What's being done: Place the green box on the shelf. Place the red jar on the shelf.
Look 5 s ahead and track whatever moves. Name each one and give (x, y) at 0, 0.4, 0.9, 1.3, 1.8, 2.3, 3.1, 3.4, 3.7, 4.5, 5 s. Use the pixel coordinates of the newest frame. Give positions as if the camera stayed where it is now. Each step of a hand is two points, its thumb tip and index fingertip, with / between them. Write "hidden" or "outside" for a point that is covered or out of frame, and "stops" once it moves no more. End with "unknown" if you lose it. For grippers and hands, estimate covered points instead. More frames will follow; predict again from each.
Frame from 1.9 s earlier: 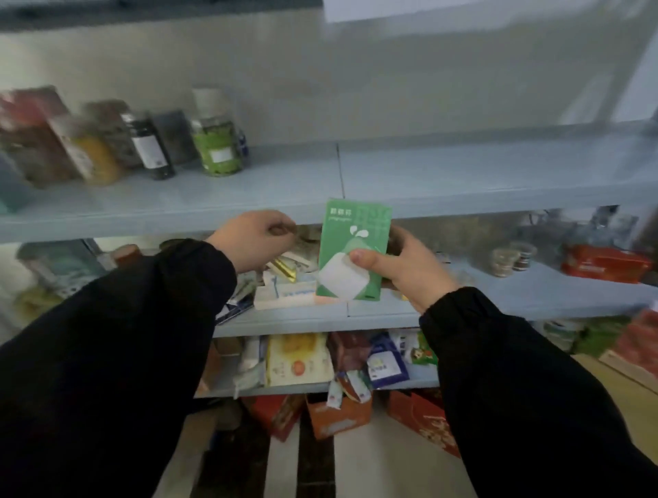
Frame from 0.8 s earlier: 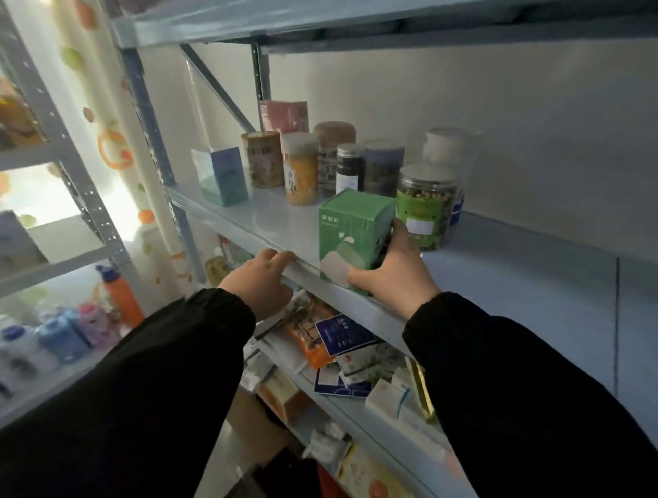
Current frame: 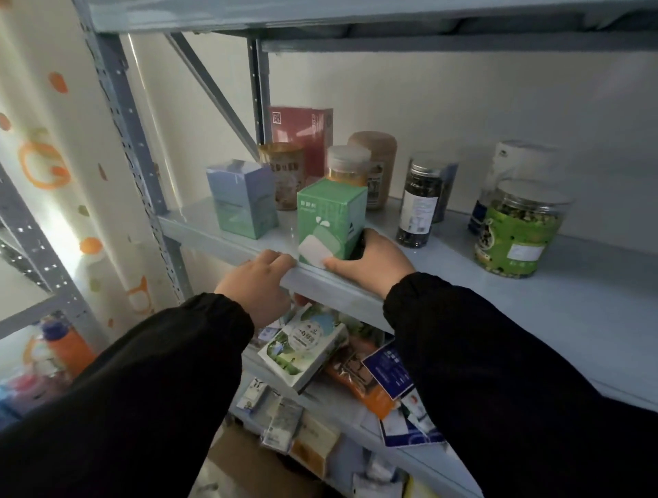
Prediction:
left hand: (283, 291)/(296, 260) (289, 288)/(295, 259) (289, 294)/(290, 263) (284, 300)/(291, 268) (426, 355)/(397, 329) outside outside unknown
right hand: (322, 262)/(344, 239) (308, 255)/(344, 240) (327, 269)/(357, 250) (354, 295)/(374, 264) (498, 379)/(508, 318) outside unknown

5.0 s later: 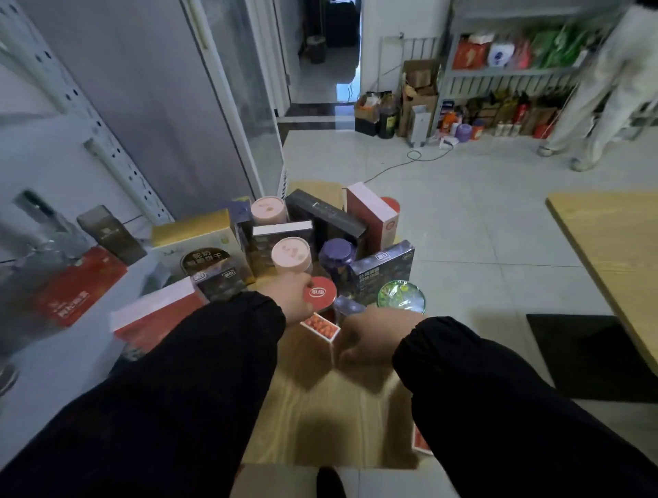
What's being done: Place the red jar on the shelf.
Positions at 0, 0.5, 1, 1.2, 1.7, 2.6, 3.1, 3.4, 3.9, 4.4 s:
red-labelled jar: (320, 296) (330, 294) (321, 263) (305, 255) (329, 438) hidden hidden hidden hidden hidden
left hand: (312, 306)/(311, 284) (327, 314)/(329, 280) (321, 284)/(324, 234) (317, 262)/(308, 204) (350, 407)/(322, 338) unknown
right hand: (340, 355)/(346, 344) (333, 326)/(341, 319) (336, 304)/(336, 290) (334, 290)/(346, 269) (326, 488)/(312, 372) unknown

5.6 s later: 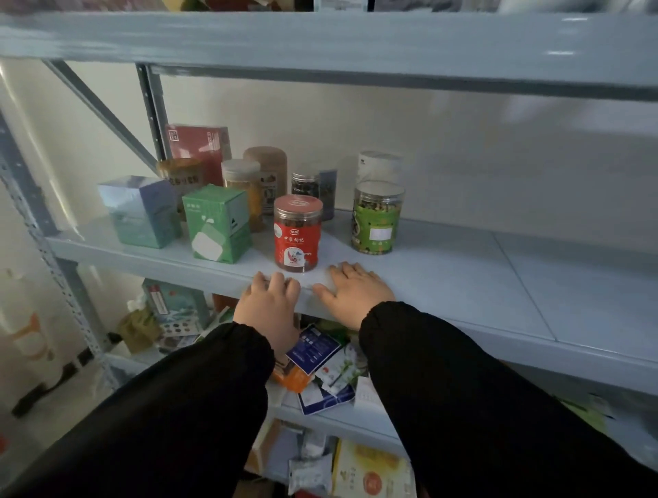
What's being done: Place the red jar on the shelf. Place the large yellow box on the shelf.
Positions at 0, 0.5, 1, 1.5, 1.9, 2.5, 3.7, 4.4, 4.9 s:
left hand: (299, 324)/(289, 283) (477, 415)/(465, 384) outside outside outside outside unknown
right hand: (317, 281)/(331, 265) (519, 474)/(502, 435) outside outside outside outside unknown

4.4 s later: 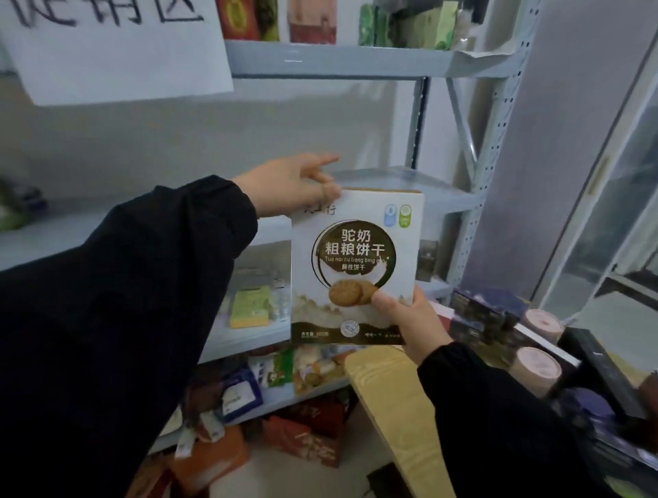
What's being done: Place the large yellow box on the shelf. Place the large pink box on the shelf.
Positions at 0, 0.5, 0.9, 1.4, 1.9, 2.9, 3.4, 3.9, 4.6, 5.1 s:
large yellow and white biscuit box: (355, 267) (192, 252) (67, 233) (55, 188) (89, 174) (80, 161) (77, 162) stops
left hand: (341, 189)/(339, 155) (76, 221)/(87, 238) outside outside/(4, 246) (30, 249)/(40, 249) (35, 247)/(51, 225) (35, 249)/(52, 226) (35, 247)/(54, 228) (33, 246)/(45, 231) (31, 284)/(16, 254)
right hand: (368, 298)/(377, 279) (214, 277)/(234, 259) (93, 259)/(125, 243) (90, 210)/(118, 196) (113, 206)/(129, 195) (95, 194)/(123, 191) (117, 203)/(130, 201) (109, 218)/(126, 207) (80, 238)/(102, 224) (85, 268)/(105, 237)

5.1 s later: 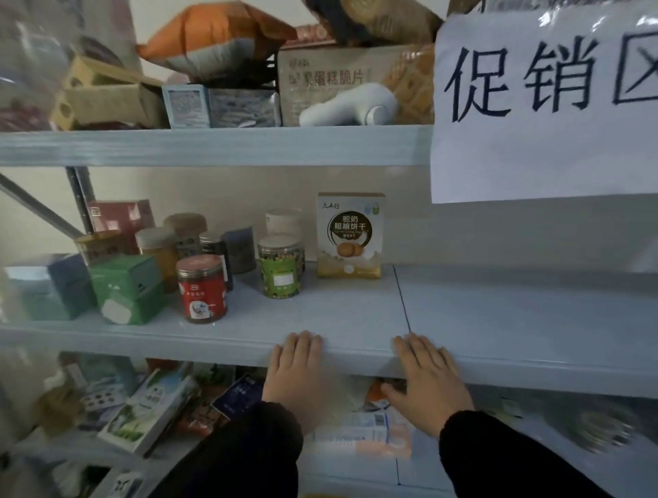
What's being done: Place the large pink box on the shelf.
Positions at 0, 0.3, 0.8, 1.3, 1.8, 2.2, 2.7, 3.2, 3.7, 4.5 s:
large pink box with blossom print: hidden hidden outside outside outside outside outside outside outside (567, 385)

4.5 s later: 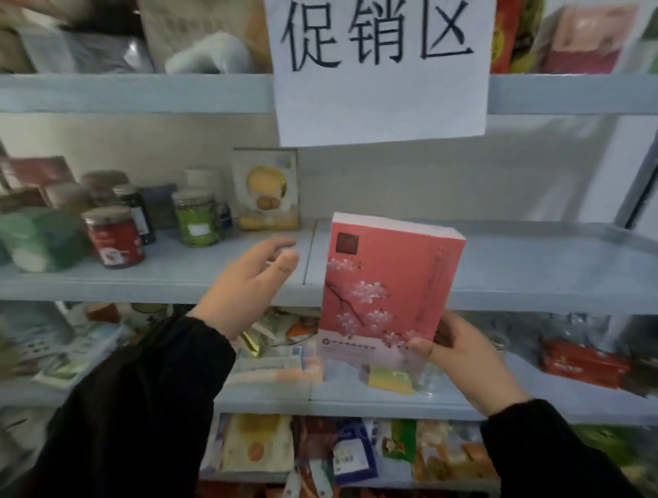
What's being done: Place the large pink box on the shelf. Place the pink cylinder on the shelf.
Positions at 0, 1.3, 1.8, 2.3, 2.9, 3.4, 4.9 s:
large pink box with blossom print: (387, 293) (273, 211) (269, 209) (268, 208) (268, 206) (266, 206) hidden
left hand: (299, 246)/(299, 238) (206, 297)/(219, 260) (207, 298)/(219, 258) (207, 298)/(220, 259) (206, 299)/(218, 260) (205, 300)/(218, 261) (452, 483)/(465, 453)
right hand: (407, 340)/(409, 308) (283, 241)/(289, 227) (285, 241)/(291, 231) (284, 238)/(292, 233) (285, 238)/(293, 234) (282, 247)/(301, 244) outside

